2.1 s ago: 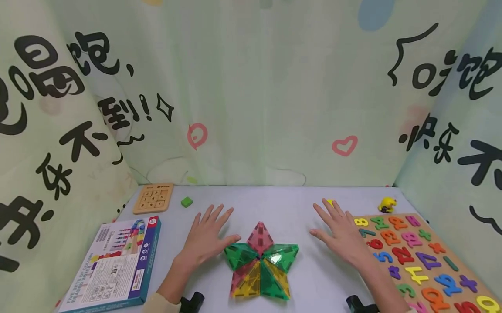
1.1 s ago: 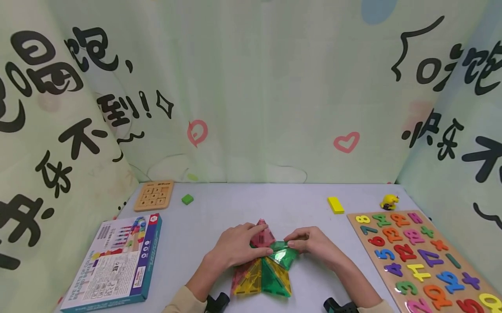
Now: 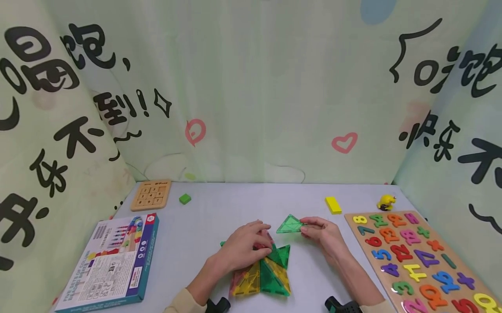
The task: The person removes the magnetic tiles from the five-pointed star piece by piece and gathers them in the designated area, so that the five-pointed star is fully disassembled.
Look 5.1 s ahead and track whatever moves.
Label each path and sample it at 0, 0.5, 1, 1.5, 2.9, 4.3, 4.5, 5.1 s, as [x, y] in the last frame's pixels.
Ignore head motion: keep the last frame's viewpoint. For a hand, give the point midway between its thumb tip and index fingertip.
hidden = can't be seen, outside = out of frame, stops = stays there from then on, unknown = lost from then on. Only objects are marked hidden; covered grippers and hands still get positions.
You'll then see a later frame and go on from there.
green right-triangle magnetic tile: [290, 225] [297, 203] [296, 199] stops
green right-triangle magnetic tile: [282, 256] [282, 256] [282, 256] [285, 255] [287, 246] [295, 212] stops
yellow right-triangle magnetic tile: [280, 274] [280, 274] [280, 274] [280, 274] [280, 274] [280, 274] [280, 273] [285, 263]
left hand: [278, 247] [280, 252] [278, 252] [279, 253] [278, 253] [279, 258] stops
right hand: [306, 220] [312, 200] [309, 198] [297, 235] [303, 234] [291, 251] [284, 264] [292, 254]

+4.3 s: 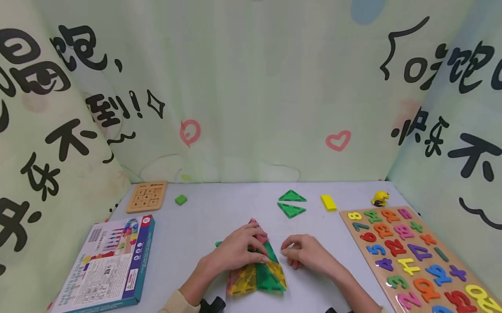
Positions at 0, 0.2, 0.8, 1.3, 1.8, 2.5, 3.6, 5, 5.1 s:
yellow right-triangle magnetic tile: [277, 272] [277, 271] [281, 261] [297, 240] [297, 230] [292, 228] [297, 231] stops
green right-triangle magnetic tile: [267, 279] [267, 279] [267, 279] [267, 279] [267, 279] [267, 279] [282, 270] hidden hidden
left hand: [275, 256] [275, 256] [274, 255] [274, 259] [273, 260] [273, 260] [272, 259] [262, 251] [261, 249]
right hand: [288, 249] [281, 262] [288, 252] [306, 231] [306, 223] [301, 236] [298, 265] [267, 250] [268, 248]

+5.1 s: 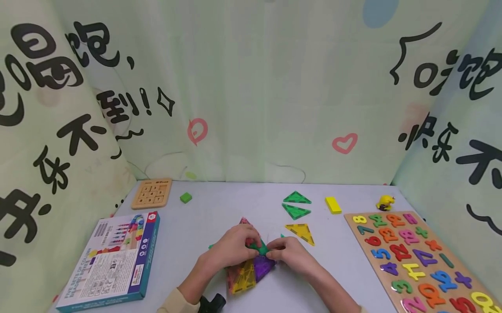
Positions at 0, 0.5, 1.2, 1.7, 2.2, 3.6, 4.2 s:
small green equilateral magnetic tile: [261, 250] [264, 241] [269, 216] stops
purple equilateral magnetic tile: [264, 266] [264, 266] [264, 266] [264, 266] [262, 262] [265, 234] [265, 234]
yellow right-triangle magnetic tile: [245, 278] [245, 278] [245, 278] [245, 278] [245, 278] [245, 278] [252, 269]
left hand: [266, 249] [266, 246] [265, 255] [265, 253] [262, 251] [257, 253] [255, 255]
right hand: [272, 248] [277, 237] [281, 213] [275, 236] [272, 253] [262, 254] [257, 262]

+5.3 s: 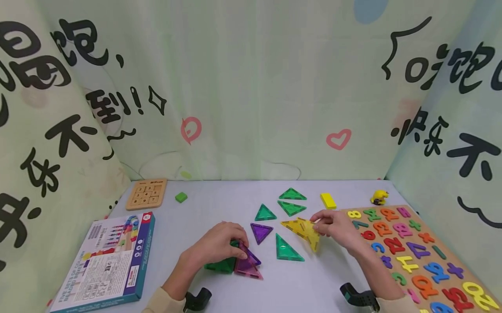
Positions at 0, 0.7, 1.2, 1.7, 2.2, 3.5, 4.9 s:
yellow right-triangle magnetic tile: [309, 233] [320, 221] [325, 223] stops
pink right-triangle magnetic tile: [249, 271] [249, 271] [247, 267] [247, 265] [260, 261] [329, 253] [329, 253]
green right-triangle magnetic tile: [222, 266] [222, 266] [222, 266] [222, 266] [222, 266] [222, 266] [238, 280]
left hand: [255, 251] [254, 249] [255, 249] [255, 251] [252, 252] [255, 250] [242, 238]
right hand: [316, 222] [323, 215] [259, 260] [260, 260] [272, 257] [263, 255] [240, 250]

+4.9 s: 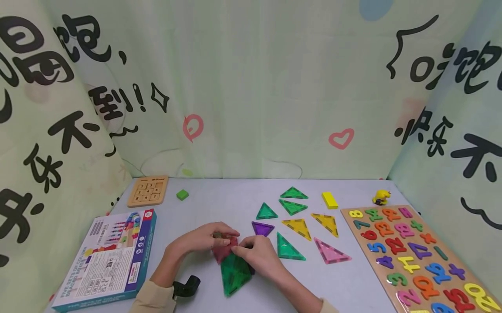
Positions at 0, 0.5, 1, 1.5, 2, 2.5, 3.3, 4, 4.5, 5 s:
pink right-triangle magnetic tile: hidden hidden [229, 239] [216, 212] [216, 198] [210, 199] stops
pink right-triangle magnetic tile: [220, 255] [220, 256] [220, 256] [220, 256] [220, 256] [220, 256] [225, 253] [223, 252] [214, 236] [196, 219]
left hand: [243, 236] [242, 241] [244, 237] [230, 212] [228, 197] [238, 238] [235, 244] [230, 244] [217, 232] [201, 218]

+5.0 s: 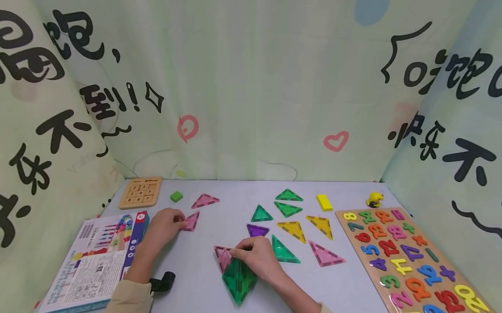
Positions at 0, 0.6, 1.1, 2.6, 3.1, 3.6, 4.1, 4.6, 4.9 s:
small pink equilateral magnetic tile: [223, 256] [224, 256] [223, 253] [222, 216] stops
green right-triangle magnetic tile: [232, 283] [232, 283] [232, 283] [227, 267] [226, 266] [192, 261] [179, 259] [179, 259] hidden
green right-triangle magnetic tile: [244, 283] [244, 283] [236, 282] [234, 273] [235, 275] [233, 275] [233, 273] [230, 273] [228, 269]
left hand: [195, 220] [231, 243] [230, 242] [237, 251] [233, 251] [204, 247] [217, 249] [239, 261] [235, 256]
right hand: [237, 250] [238, 248] [240, 252] [242, 245] [243, 246] [244, 246] [244, 245] [245, 249] [248, 250]

